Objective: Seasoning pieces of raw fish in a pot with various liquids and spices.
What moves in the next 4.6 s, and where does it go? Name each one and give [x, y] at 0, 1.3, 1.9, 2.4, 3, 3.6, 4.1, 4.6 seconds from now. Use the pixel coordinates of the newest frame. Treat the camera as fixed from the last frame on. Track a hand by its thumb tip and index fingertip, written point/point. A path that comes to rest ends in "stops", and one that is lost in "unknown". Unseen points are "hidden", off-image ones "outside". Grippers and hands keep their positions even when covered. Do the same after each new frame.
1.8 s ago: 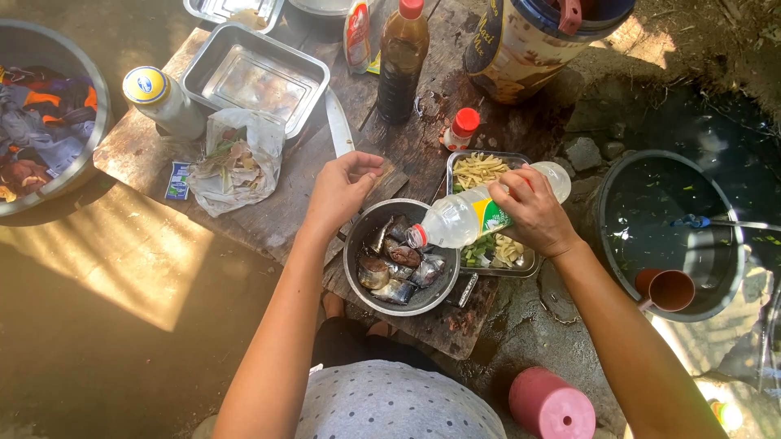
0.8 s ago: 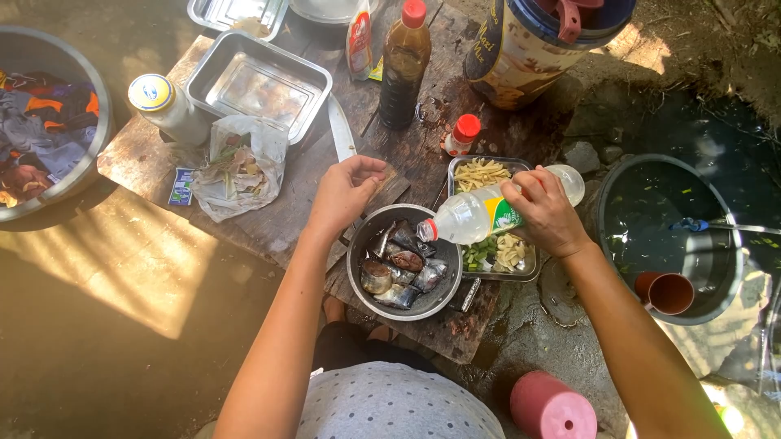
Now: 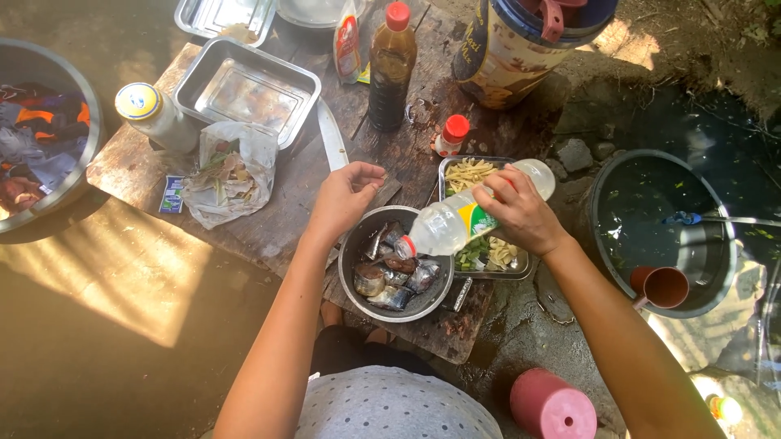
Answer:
clear plastic vinegar bottle: [473, 215] [463, 200] [462, 205] [470, 205] [465, 202] [458, 178] [454, 189] [457, 191]
left hand: [376, 184]/[378, 174] [451, 221]/[435, 185] [455, 226]/[436, 186] [464, 231]/[442, 190] [461, 225]/[438, 188] [395, 187]/[415, 165] [384, 193]/[415, 180] [386, 200]/[417, 189]
right hand: [484, 221]/[475, 190] [472, 202]/[455, 176] [473, 202]/[457, 178] [482, 204]/[462, 180] [479, 200]/[460, 178] [455, 192]/[463, 144] [471, 199]/[453, 165] [472, 192]/[454, 166]

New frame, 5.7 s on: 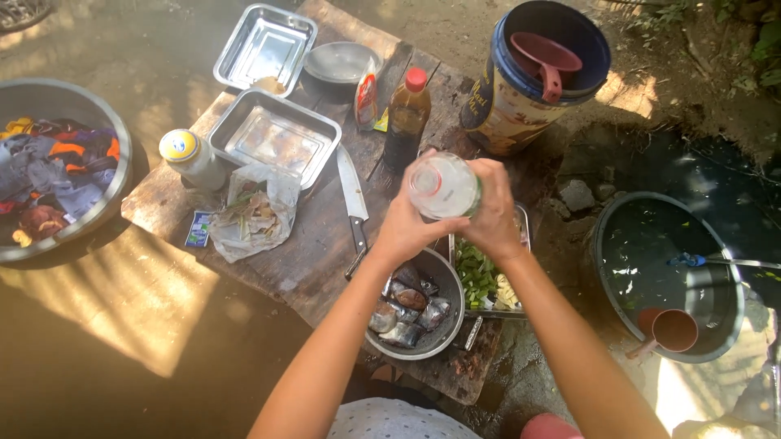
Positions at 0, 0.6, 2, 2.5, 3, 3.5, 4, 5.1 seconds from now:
clear plastic vinegar bottle: [447, 188] [388, 156] [367, 174] [355, 184] [353, 186] [396, 156] [477, 93] [421, 116]
red vinegar bottle cap: hidden [454, 138] [419, 154] [423, 161] [421, 166] [444, 141] [554, 93] [439, 85]
dark soy sauce bottle: [408, 123] [408, 123] [408, 123] [408, 123] [408, 123] [408, 123] [408, 123] [373, 88]
red soy sauce bottle cap: [415, 78] [415, 78] [415, 78] [415, 78] [415, 78] [415, 78] [415, 78] [378, 65]
left hand: [468, 223]/[430, 153] [409, 185]/[371, 133] [384, 200]/[361, 144] [384, 203]/[359, 152] [388, 202]/[356, 155] [427, 184]/[388, 118] [389, 136]/[350, 81] [403, 154]/[380, 116]
right hand: [443, 207]/[465, 166] [446, 148]/[453, 90] [421, 166]/[408, 136] [402, 173]/[436, 150] [409, 176]/[425, 149] [412, 141]/[441, 132] [520, 68]/[546, 72] [420, 88]/[441, 76]

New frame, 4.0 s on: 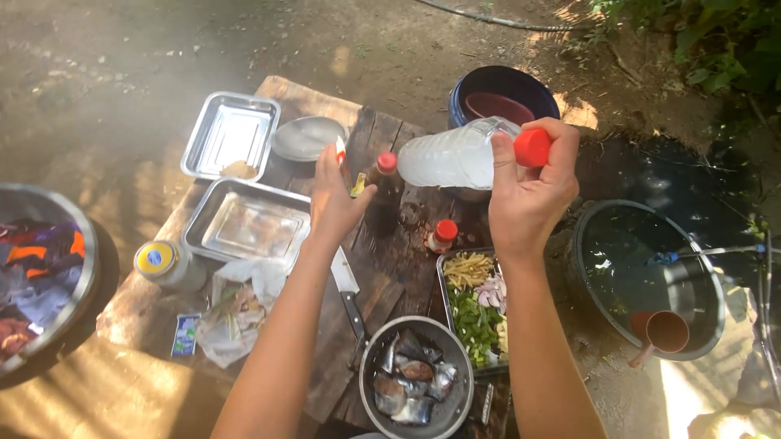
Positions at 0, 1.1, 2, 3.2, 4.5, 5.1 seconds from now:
clear plastic vinegar bottle: [461, 157] [399, 161] [420, 152] stops
red vinegar bottle cap: [532, 146] [410, 128] [432, 117] stops
dark soy sauce bottle: [383, 199] [348, 143] [363, 191] outside [470, 324] [465, 324]
red soy sauce bottle cap: [387, 162] [358, 135] [372, 167] hidden [479, 295] [477, 295]
left hand: [372, 189]/[327, 143] [386, 200]/[358, 166] [394, 220]/[354, 185] [414, 286]/[355, 264] [417, 316]/[411, 294] [418, 316]/[411, 295]
right hand: [499, 133]/[525, 134] [394, 136]/[413, 122] [358, 189]/[392, 185] [392, 289]/[409, 235] [465, 296]/[441, 276] [466, 295]/[440, 277]

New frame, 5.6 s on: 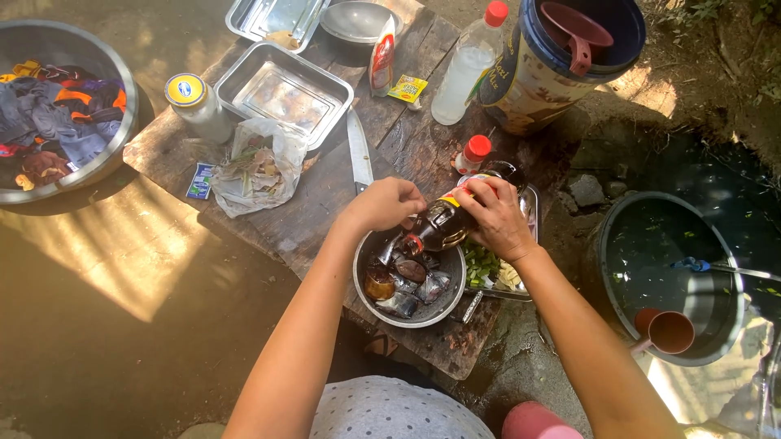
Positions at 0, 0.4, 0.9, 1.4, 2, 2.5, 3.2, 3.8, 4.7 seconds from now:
dark soy sauce bottle: [461, 211] [463, 207] [461, 210] [435, 170] [395, 108] [396, 121] [400, 121] [399, 121] [397, 130]
red soy sauce bottle cap: hidden hidden hidden hidden [410, 61] [406, 67] [401, 74] [398, 71] [409, 97]
left hand: [422, 207]/[418, 208] [425, 211]/[422, 211] [423, 207]/[421, 210] [446, 204]/[419, 130] [419, 125]/[390, 77] [418, 138]/[399, 89] [420, 136]/[403, 90] [413, 122]/[397, 92] [407, 151]/[377, 95]
right hand: [467, 226]/[453, 194] [468, 223]/[455, 192] [467, 225]/[455, 192] [435, 186]/[452, 144] [414, 86]/[416, 29] [403, 103]/[391, 81] [393, 91]/[418, 86] [392, 90]/[414, 84] [442, 100]/[465, 59]

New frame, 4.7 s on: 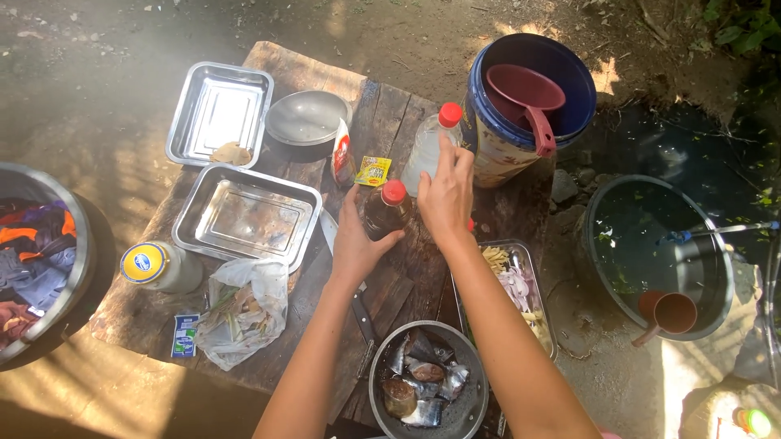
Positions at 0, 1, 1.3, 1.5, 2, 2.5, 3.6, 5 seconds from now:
dark soy sauce bottle: [384, 213] [385, 208] [385, 208] [389, 200] [402, 198] [402, 199] [406, 175] [406, 175]
red soy sauce bottle cap: [393, 191] [393, 185] [393, 185] [400, 180] [416, 180] [413, 181] [417, 147] [417, 147]
yellow seasoning packet: [373, 171] [373, 171] [373, 171] [373, 171] [373, 171] [368, 152] [375, 272] hidden
left hand: [402, 235]/[353, 184] [336, 224]/[341, 200] [352, 207]/[357, 181] [355, 202]/[363, 180] [368, 200]/[365, 198] [365, 196]/[368, 173] [362, 257]/[342, 241] [347, 273]/[347, 262]
right hand: [425, 176]/[441, 134] [388, 229]/[400, 231] [359, 214]/[411, 171] [365, 209]/[407, 169] [382, 207]/[426, 167] [382, 211]/[426, 172] [391, 267]/[391, 259] [353, 270]/[354, 265]

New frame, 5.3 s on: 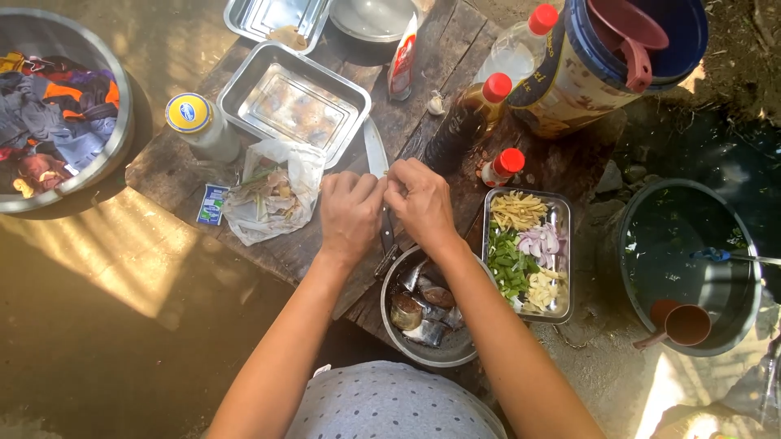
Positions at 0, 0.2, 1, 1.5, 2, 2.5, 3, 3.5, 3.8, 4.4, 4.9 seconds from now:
yellow seasoning packet: hidden [388, 177] [308, 187] [389, 183] [480, 231] [501, 238] [501, 241] [494, 259] [481, 272] [482, 274] [489, 249]
left hand: [383, 194]/[385, 178] [385, 183]/[386, 169] [310, 183]/[303, 184] [382, 174]/[374, 177] [470, 226]/[456, 219] [381, 202]/[377, 198] [408, 208]/[404, 204] [404, 209]/[401, 204] [403, 209]/[400, 205] [408, 212]/[405, 208] [409, 213]/[406, 209]
right hand: [391, 183]/[396, 181] [395, 163]/[397, 166] [357, 191]/[363, 190] [398, 191]/[388, 182] [476, 235]/[475, 215] [495, 243]/[498, 224] [493, 250]/[493, 234] [489, 264]/[488, 247] [476, 278]/[473, 264] [481, 283]/[470, 267] [484, 257]/[479, 243]

